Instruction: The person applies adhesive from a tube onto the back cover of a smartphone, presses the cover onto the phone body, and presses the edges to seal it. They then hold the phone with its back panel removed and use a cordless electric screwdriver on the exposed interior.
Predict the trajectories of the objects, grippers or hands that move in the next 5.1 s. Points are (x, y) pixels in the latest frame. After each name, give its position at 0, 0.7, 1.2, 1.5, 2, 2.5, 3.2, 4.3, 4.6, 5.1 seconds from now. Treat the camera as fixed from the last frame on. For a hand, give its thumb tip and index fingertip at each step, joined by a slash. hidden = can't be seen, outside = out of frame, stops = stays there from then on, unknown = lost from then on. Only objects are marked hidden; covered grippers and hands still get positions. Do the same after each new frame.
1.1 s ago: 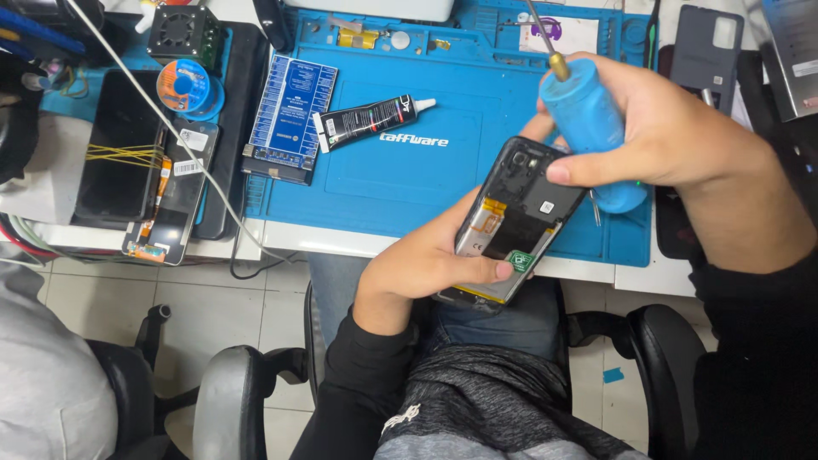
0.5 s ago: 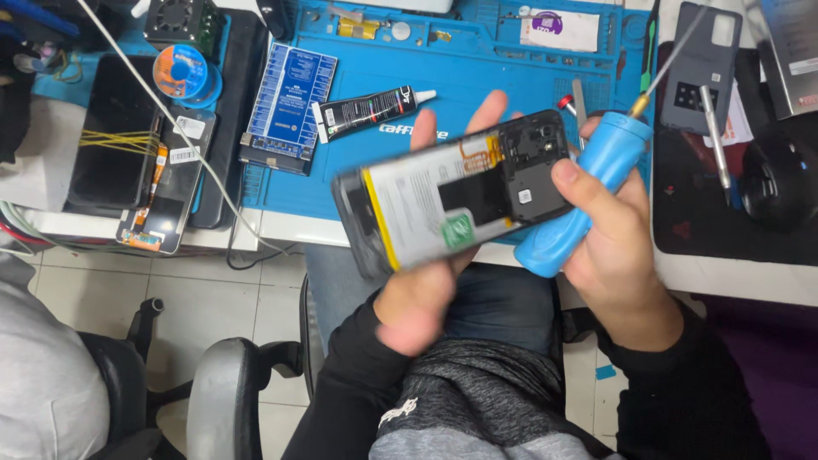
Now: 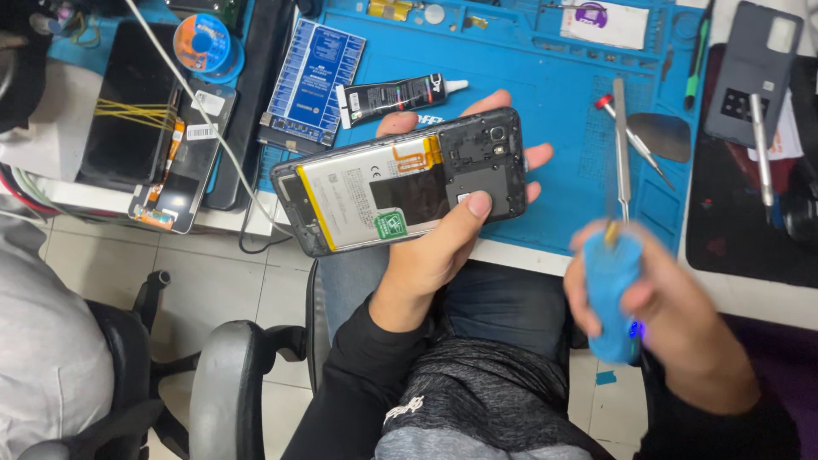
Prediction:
black smartphone with exposed battery: (399, 181) (398, 191) (408, 194) (407, 193) (415, 195) (412, 198) (414, 200) (428, 197) (428, 197) (419, 193)
blue cordless electric screwdriver: (612, 284) (580, 314) (581, 307) (580, 305) (579, 298) (573, 300) (569, 299) (591, 295) (611, 286) (603, 297)
left hand: (487, 199)/(425, 123) (486, 209)/(420, 132) (496, 214)/(433, 143) (495, 214)/(432, 141) (503, 212)/(438, 144) (500, 210)/(435, 150) (500, 208)/(433, 150) (512, 218)/(474, 147) (510, 226)/(500, 149) (497, 224)/(454, 158)
right hand: (645, 286)/(573, 243) (597, 320)/(540, 283) (601, 313)/(544, 274) (600, 311)/(543, 271) (598, 302)/(543, 261) (592, 304)/(538, 264) (587, 303)/(535, 263) (613, 300)/(558, 255) (628, 296)/(575, 254) (612, 309)/(566, 263)

